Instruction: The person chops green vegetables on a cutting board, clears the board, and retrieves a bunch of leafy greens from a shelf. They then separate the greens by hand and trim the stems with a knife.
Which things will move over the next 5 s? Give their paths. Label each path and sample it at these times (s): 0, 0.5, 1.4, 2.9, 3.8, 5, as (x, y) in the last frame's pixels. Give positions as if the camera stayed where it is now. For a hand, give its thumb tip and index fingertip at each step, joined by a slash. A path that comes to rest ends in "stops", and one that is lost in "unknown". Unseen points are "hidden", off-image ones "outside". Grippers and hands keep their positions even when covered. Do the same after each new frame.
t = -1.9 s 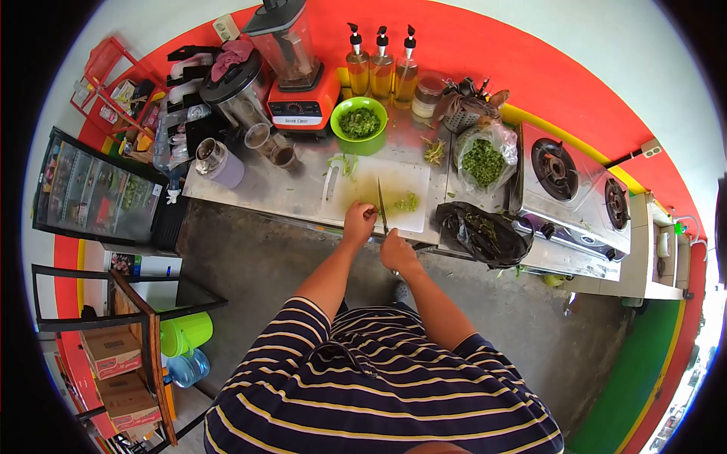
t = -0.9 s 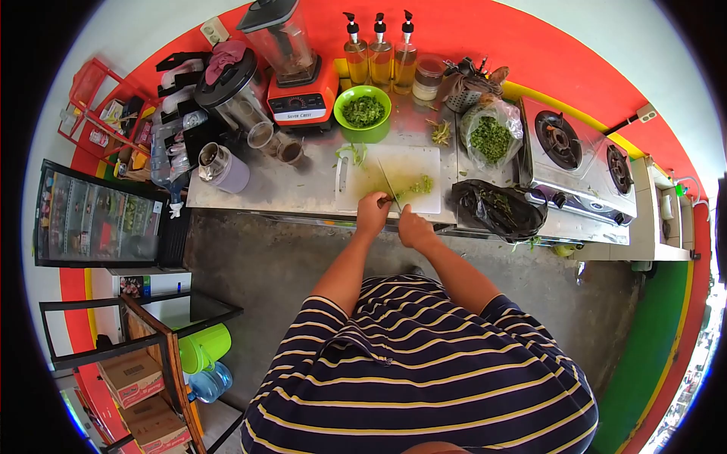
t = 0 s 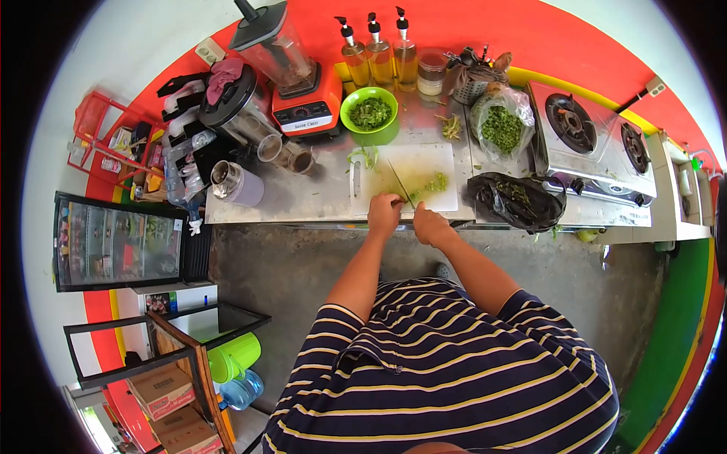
kitchen knife: (406, 192) (405, 193) (425, 195) (417, 179) hidden (407, 177)
long green vegetable stalks: (369, 158) (369, 158) (369, 158) (401, 187) stops
left hand: (402, 202)/(402, 199) (401, 201)/(400, 200) (368, 175)/(368, 171) (387, 193)/(393, 188) stops
right hand: (423, 228)/(426, 211) (420, 225)/(425, 212) (437, 222)/(448, 219) (421, 208)/(431, 205) unknown

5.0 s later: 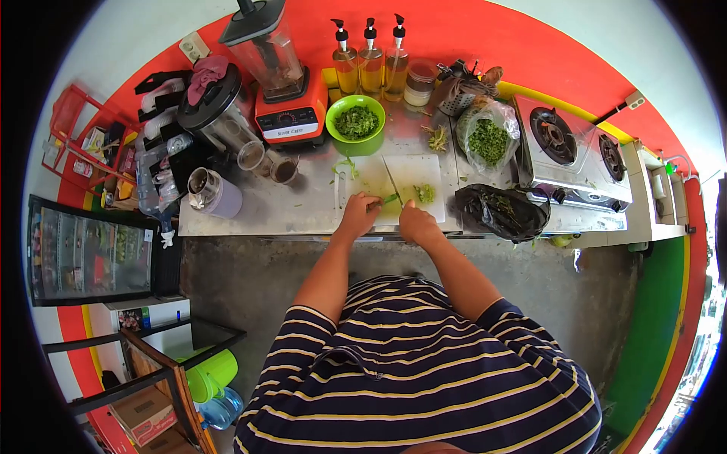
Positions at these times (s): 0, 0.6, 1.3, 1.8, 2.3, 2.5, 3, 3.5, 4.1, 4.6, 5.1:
kitchen knife: (395, 188) (395, 196) (394, 193) (420, 186) (399, 199) (398, 199) (399, 198) (394, 195) (391, 196) (395, 196) (416, 192)
left hand: (378, 206)/(382, 201) (370, 214)/(379, 203) (370, 213)/(380, 201) (378, 204)/(381, 198) (391, 215)/(395, 204) (389, 221)/(394, 204) (385, 221)/(392, 203) (382, 221)/(383, 199) (383, 224)/(379, 197) (385, 227)/(383, 198) (390, 216)/(393, 186)
right hand: (408, 226)/(413, 211) (404, 236)/(410, 222) (405, 229)/(412, 218) (419, 218)/(429, 214) (411, 235)/(417, 226) (411, 236)/(415, 226) (412, 231)/(416, 222) (405, 232)/(410, 224) (403, 233)/(409, 222) (406, 232)/(412, 223) (423, 225)/(429, 220)

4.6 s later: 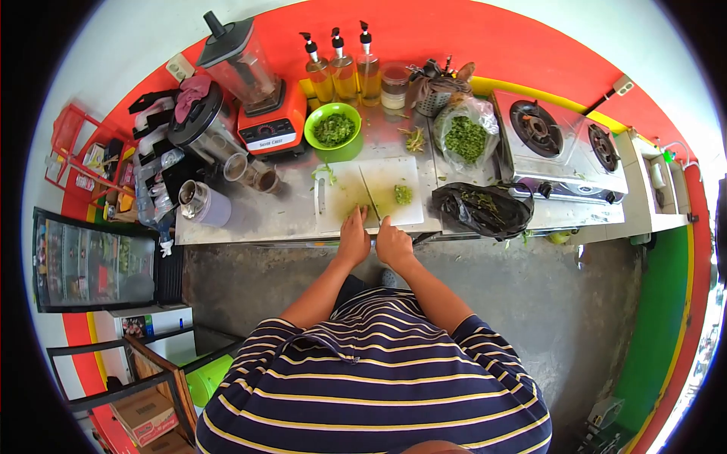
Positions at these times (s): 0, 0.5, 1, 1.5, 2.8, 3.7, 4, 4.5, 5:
kitchen knife: (371, 199) (391, 194) (370, 201) (367, 199) (363, 205) (356, 200) (357, 203) (398, 196) (374, 206)
left hand: (362, 230)/(359, 202) (367, 219)/(368, 190) (351, 234)/(353, 209) (347, 241)/(353, 209) (345, 241)/(352, 208) unknown
right hand: (384, 234)/(390, 225) (399, 227)/(406, 221) (379, 236)/(385, 227) (379, 234)/(385, 224) (370, 236)/(378, 226) (364, 230)/(373, 221) (365, 237)/(373, 225) (401, 229)/(409, 221) (384, 240)/(390, 229)

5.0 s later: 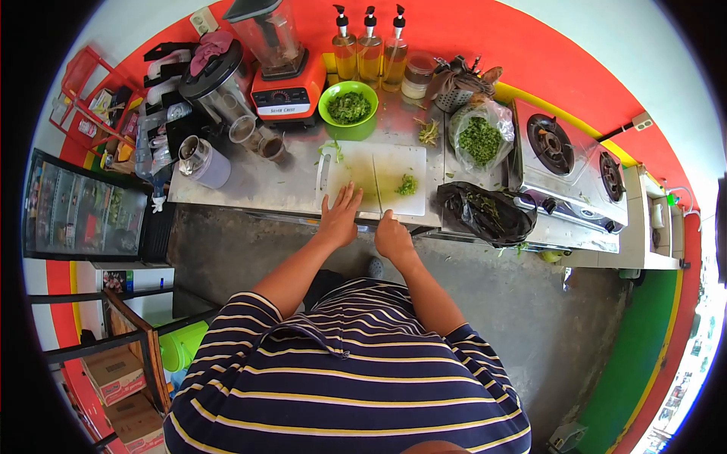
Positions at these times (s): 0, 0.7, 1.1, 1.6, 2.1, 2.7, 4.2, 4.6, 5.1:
kitchen knife: (377, 191) (374, 190) (373, 184) (372, 184) (370, 185) (367, 179) (404, 198) (403, 209) (391, 191)
leafy green vegetable sprigs: (332, 149) (332, 149) (332, 149) (332, 149) (332, 149) (332, 149) (338, 150) (352, 165) (366, 193)
left hand: (350, 221)/(358, 185) (345, 210)/(362, 181) (345, 212)/(359, 183) (352, 205)/(357, 179) (353, 198)/(359, 174) (345, 204)/(357, 182) (331, 159)/(345, 150) (352, 167)/(356, 165) (368, 193)/(371, 187)
right hand: (382, 227)/(390, 217) (376, 226)/(386, 220) (377, 219)/(385, 208) (377, 220)/(386, 211) (376, 221)/(383, 211) (371, 216)/(380, 206) (409, 238)/(418, 230) (415, 243)/(421, 234) (400, 221)/(408, 214)

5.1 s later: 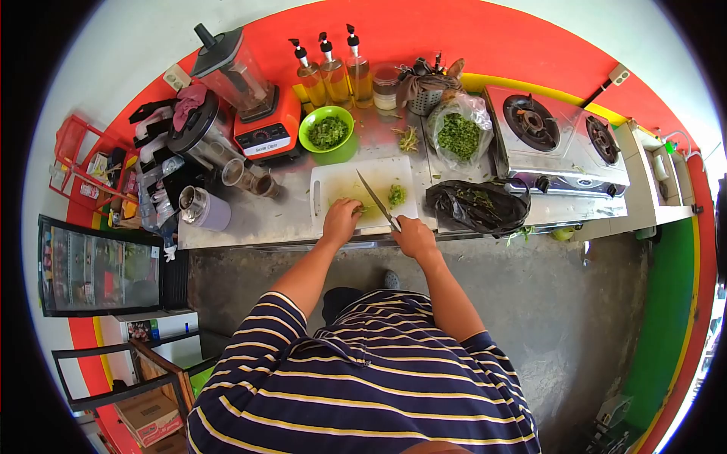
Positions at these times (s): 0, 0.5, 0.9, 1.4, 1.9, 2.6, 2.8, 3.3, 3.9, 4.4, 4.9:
kitchen knife: (379, 204) (376, 201) (373, 196) (369, 195) (367, 197) (373, 193) (369, 198) (395, 199) (391, 204) (382, 199) (380, 200)
leafy green vegetable sprigs: (358, 210) (360, 206) (361, 206) (361, 208) (358, 209) (356, 211) (346, 209) (335, 211) (374, 209) stops
left hand: (359, 210)/(360, 204) (366, 204)/(362, 200) (365, 206)/(361, 204) (365, 208)/(361, 205) (366, 208)/(363, 205) (362, 206)/(360, 203) (352, 205)/(352, 198) (337, 204)/(338, 204) (376, 207)/(378, 205) (371, 208)/(375, 207) (371, 210)/(374, 208)
right hand: (393, 231)/(401, 223) (389, 229)/(398, 224) (392, 223)/(395, 217) (384, 224)/(390, 213) (378, 228)/(385, 220) (383, 226)/(391, 217) (382, 230)/(391, 220) (408, 226)/(413, 212) (396, 228)/(406, 223) (387, 227)/(398, 224) (383, 231)/(395, 227)

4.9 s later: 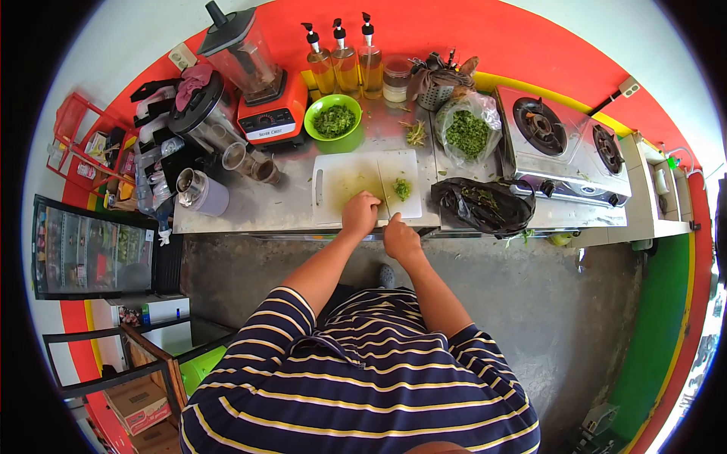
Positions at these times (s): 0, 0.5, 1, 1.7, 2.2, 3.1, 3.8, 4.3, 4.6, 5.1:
kitchen knife: (384, 193) (382, 191) (379, 191) (378, 194) (377, 193) (374, 190) (371, 200) stops
leafy green vegetable sprigs: (376, 204) (371, 199) (373, 205) (371, 205) (373, 206) (367, 206) (365, 208) (360, 210) stops
left hand: (374, 202)/(378, 201) (375, 201)/(374, 198) (371, 206)/(374, 203) (371, 205)/(370, 201) (370, 210)/(371, 206) (368, 206)/(366, 203) (366, 207)/(365, 200) (364, 207)/(364, 201) stops
right hand: (386, 224)/(398, 221) (387, 223)/(397, 217) (379, 223)/(392, 221) (382, 226)/(393, 223) (384, 220)/(395, 216) (384, 220)/(390, 213) (378, 237)/(384, 229) (373, 235)/(380, 225) (374, 239)/(381, 231) (370, 237)/(381, 231)

